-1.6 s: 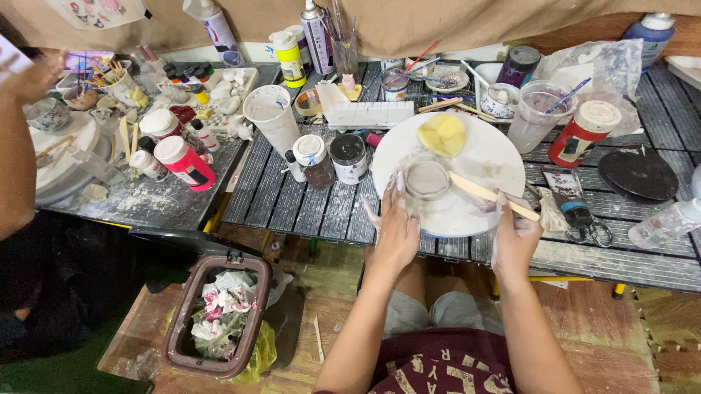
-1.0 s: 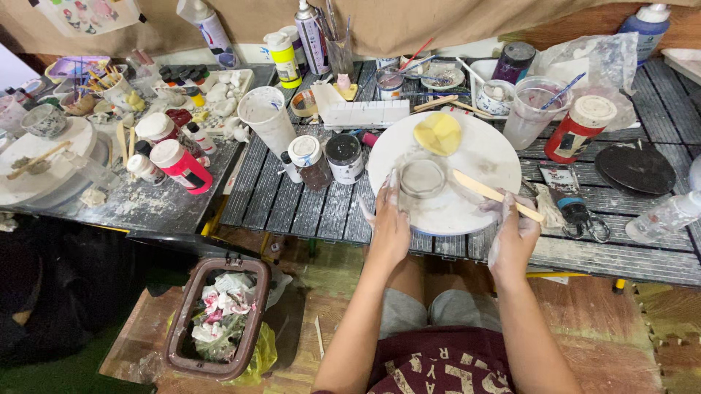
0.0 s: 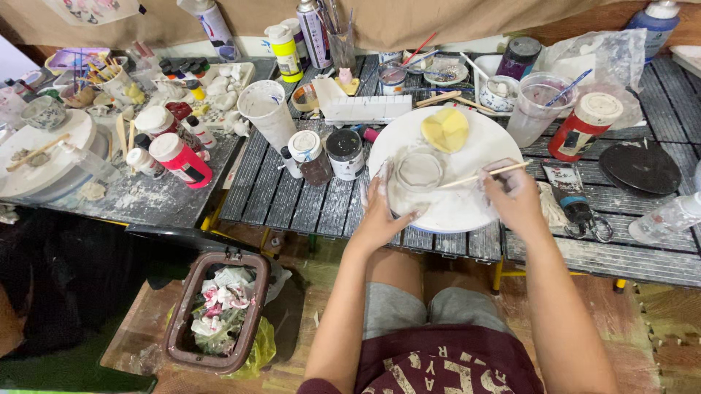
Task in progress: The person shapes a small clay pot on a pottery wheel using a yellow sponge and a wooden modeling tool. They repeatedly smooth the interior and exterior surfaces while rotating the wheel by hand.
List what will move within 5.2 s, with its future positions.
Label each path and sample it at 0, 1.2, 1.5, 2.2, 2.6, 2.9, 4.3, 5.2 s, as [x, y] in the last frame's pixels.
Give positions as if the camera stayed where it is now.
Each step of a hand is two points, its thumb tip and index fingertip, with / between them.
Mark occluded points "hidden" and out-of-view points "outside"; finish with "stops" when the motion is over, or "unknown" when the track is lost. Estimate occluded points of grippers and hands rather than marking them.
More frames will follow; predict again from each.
wooden modeling tool: [485, 175] [470, 186] [471, 183] [461, 139] [481, 133] [491, 124] [428, 138] [425, 137]
white pottery wheel: [445, 169] [443, 168] [445, 168] [444, 169] [444, 168] [443, 166] [440, 153] [439, 152]
left hand: [417, 217]/[386, 165] [415, 212]/[391, 174] [410, 208]/[391, 172] [393, 171]/[392, 137] [394, 168]/[390, 139] [395, 170]/[393, 145] [388, 157]/[390, 138] [389, 162]/[393, 140]
right hand: [483, 177]/[485, 173] [469, 185]/[473, 184] [472, 183]/[473, 178] [465, 140]/[461, 141] [489, 131]/[483, 129] [517, 138]/[502, 127] [425, 151]/[420, 144] [423, 150]/[419, 143]

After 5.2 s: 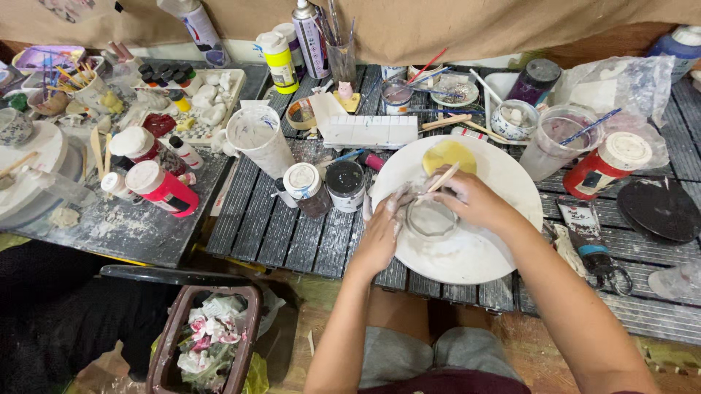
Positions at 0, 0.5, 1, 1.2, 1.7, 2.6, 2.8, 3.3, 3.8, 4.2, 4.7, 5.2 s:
wooden modeling tool: [438, 184] [447, 188] [475, 183] [465, 190] [469, 195] [554, 185] [551, 194] [549, 198] [522, 217] [537, 209] [554, 193] [571, 242]
white pottery wheel: [456, 208] [456, 210] [456, 211] [458, 211] [460, 212] [462, 212] [462, 213] [460, 216] [462, 217] [462, 216] [463, 216] [467, 227]
small gray clay pot: [432, 216] [437, 220] [439, 223] [441, 223] [445, 225] [462, 231] [463, 233] [464, 235] [464, 235] [461, 235] [460, 231] [472, 243]
left hand: [398, 217]/[403, 189] [401, 222]/[402, 199] [407, 223]/[405, 195] [414, 212]/[415, 187] [425, 213]/[436, 185] [446, 211]/[453, 191] [442, 209]/[450, 195] [443, 221]/[452, 197] [442, 215]/[448, 195] [443, 214]/[451, 196] [432, 209]/[444, 187] [453, 284]/[438, 224]
right hand: [435, 199]/[431, 189] [443, 201]/[436, 192] [465, 200]/[461, 186] [457, 205]/[453, 194] [459, 210]/[458, 199] [528, 187]/[528, 182] [534, 195]/[528, 192] [528, 199]/[528, 193] [506, 218]/[506, 213] [516, 210]/[515, 205] [542, 196]/[537, 191] [572, 244]/[560, 226]

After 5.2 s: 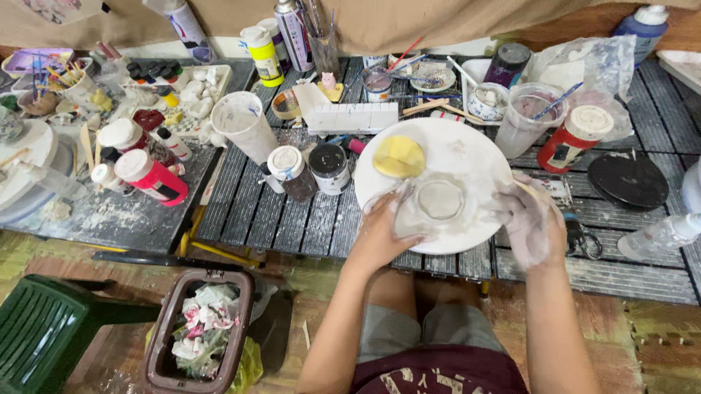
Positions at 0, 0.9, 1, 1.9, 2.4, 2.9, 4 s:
wooden modeling tool: [528, 195] [494, 244] [500, 243] [507, 240] [518, 227] [517, 227] [484, 195]
left hand: [424, 239]/[408, 183] [442, 258]/[410, 207] [441, 257]/[408, 206] [442, 259]/[407, 208] [439, 258]/[408, 208] [436, 257]/[405, 207] [381, 251]/[385, 238]
right hand: [529, 196]/[518, 181] [493, 245]/[488, 238] [498, 242]/[493, 238] [503, 239]/[498, 235] [513, 228]/[510, 226] [513, 230]/[513, 225] [493, 217]/[491, 191]

